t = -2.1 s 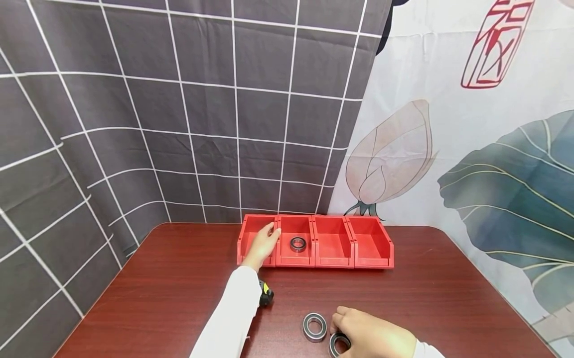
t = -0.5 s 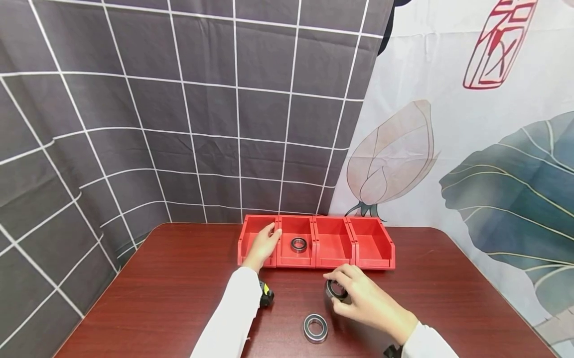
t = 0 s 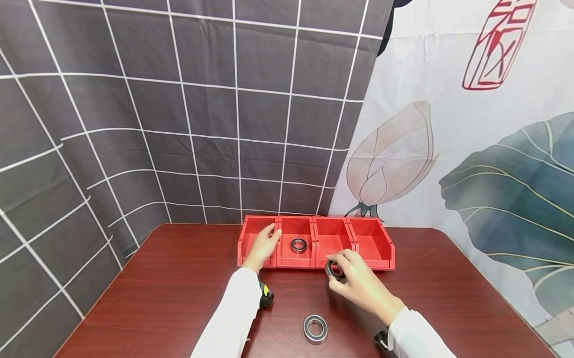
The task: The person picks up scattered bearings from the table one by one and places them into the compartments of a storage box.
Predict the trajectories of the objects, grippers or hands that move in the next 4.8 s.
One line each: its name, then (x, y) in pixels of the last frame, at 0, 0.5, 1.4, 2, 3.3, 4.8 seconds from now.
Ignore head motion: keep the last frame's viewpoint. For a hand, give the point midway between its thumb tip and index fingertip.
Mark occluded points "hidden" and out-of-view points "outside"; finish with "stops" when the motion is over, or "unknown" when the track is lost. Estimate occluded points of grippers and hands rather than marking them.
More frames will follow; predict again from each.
black and silver ball bearing: (336, 270) (335, 256) (330, 241) (327, 239) stops
right hand: (333, 270) (333, 256) (329, 241) stops

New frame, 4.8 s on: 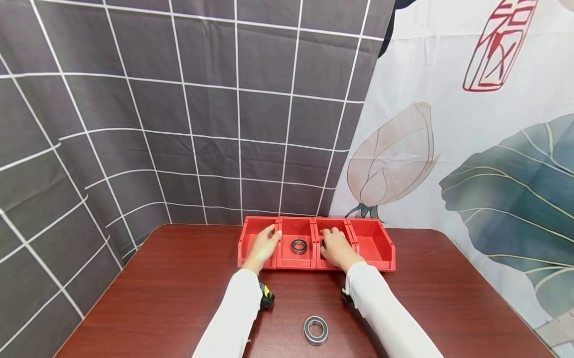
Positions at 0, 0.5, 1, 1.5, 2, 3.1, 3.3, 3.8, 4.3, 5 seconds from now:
black and silver ball bearing: (316, 330) (316, 330) (316, 330) (316, 330) (316, 330) (316, 330) (316, 329) (316, 331) (322, 328) (341, 300)
right hand: (326, 241) (326, 241) (330, 254) (334, 273) (331, 289) (313, 333) (311, 337) (311, 340) (318, 334) (337, 305)

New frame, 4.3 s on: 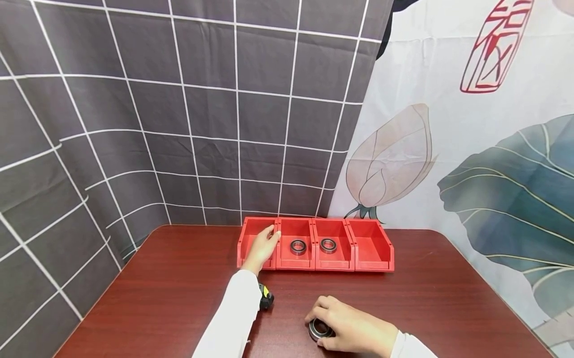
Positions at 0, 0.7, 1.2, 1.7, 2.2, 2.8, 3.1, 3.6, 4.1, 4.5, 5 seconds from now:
black and silver ball bearing: (321, 328) (340, 301) (351, 289) (362, 267) (367, 256) (369, 250) (370, 250) (368, 249) (366, 246) stops
right hand: (317, 334) (336, 305) (346, 293) (357, 269) (364, 256) (367, 248) (367, 248) (365, 247) (363, 248) stops

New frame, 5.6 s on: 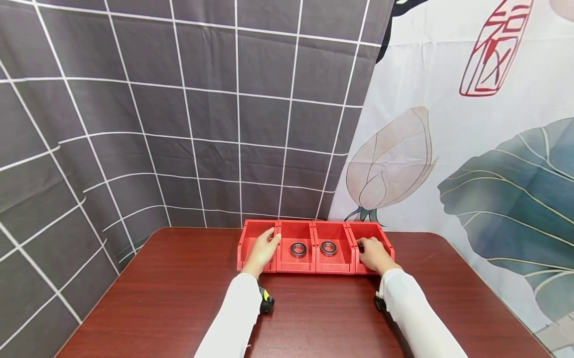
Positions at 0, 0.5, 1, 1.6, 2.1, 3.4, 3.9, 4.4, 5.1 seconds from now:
right hand: (360, 251) (360, 250) (362, 248) (364, 248) (365, 252) (354, 272) (349, 278) (344, 280) (338, 283)

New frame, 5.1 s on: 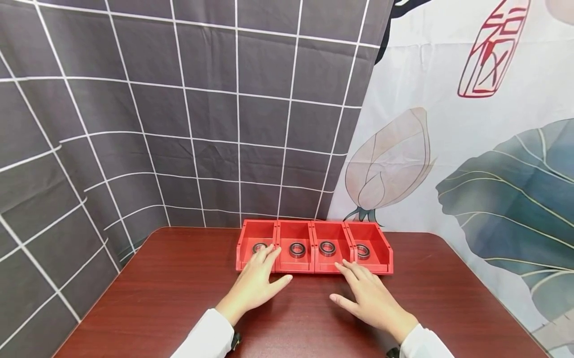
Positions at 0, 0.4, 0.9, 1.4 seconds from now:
left hand: (289, 263) (289, 284) (287, 292) (287, 293)
right hand: (337, 282) (336, 287) (335, 294) (334, 297)

